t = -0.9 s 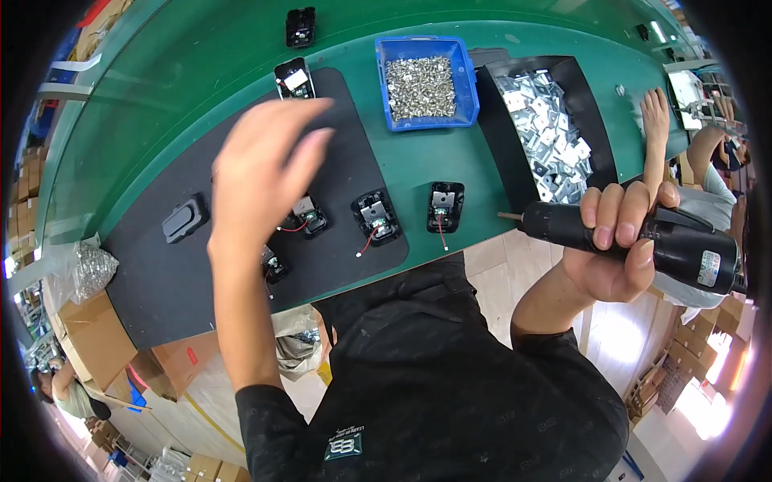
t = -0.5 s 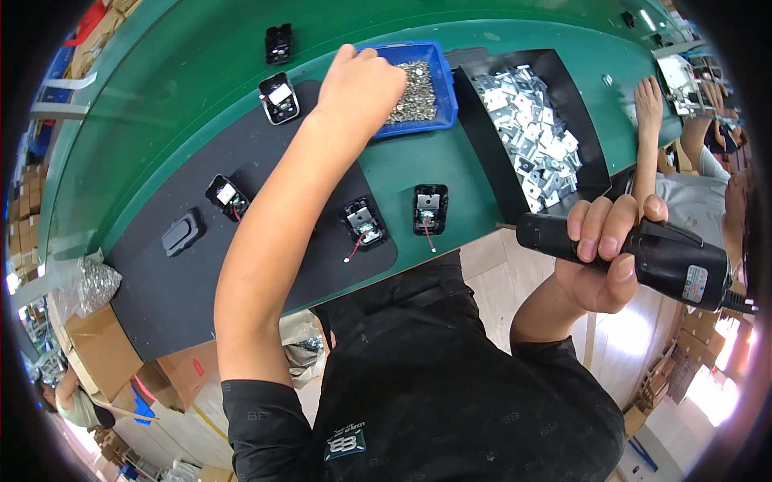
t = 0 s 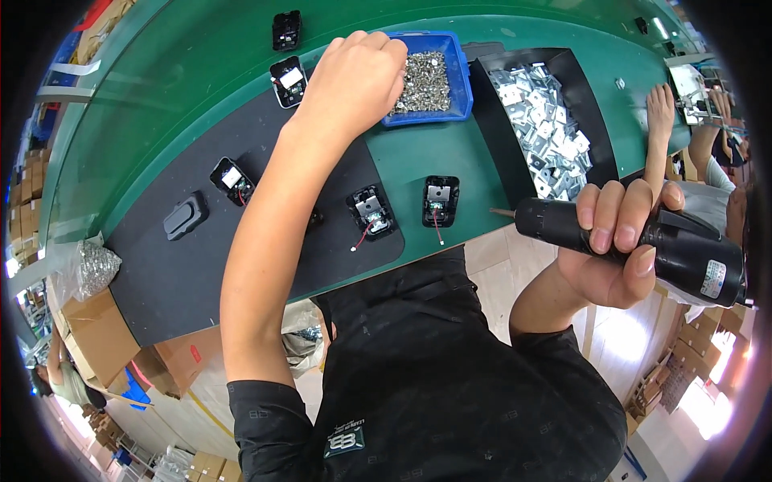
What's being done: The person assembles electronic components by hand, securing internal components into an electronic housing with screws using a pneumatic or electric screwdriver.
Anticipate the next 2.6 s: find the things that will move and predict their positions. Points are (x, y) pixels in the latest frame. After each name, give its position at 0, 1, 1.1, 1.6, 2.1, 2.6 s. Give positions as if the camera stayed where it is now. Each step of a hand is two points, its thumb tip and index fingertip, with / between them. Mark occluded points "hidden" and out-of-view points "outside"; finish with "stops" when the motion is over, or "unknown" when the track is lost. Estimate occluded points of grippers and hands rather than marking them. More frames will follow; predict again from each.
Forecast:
black electric screwdriver: (633, 242) (561, 259) (559, 264) (560, 260) (566, 263) (553, 251)
small silver screw: hidden (417, 252) (417, 252) (419, 253) (398, 252) (385, 248)
left hand: (394, 68)/(391, 64) (410, 266)/(414, 249) (409, 264)/(412, 245) (409, 259)/(417, 244) (402, 267)/(375, 206) (374, 247)/(357, 187)
right hand: (645, 273)/(675, 179) (606, 337)/(651, 213) (595, 346)/(645, 222) (587, 340)/(636, 219) (568, 341)/(618, 216) (548, 323)/(587, 202)

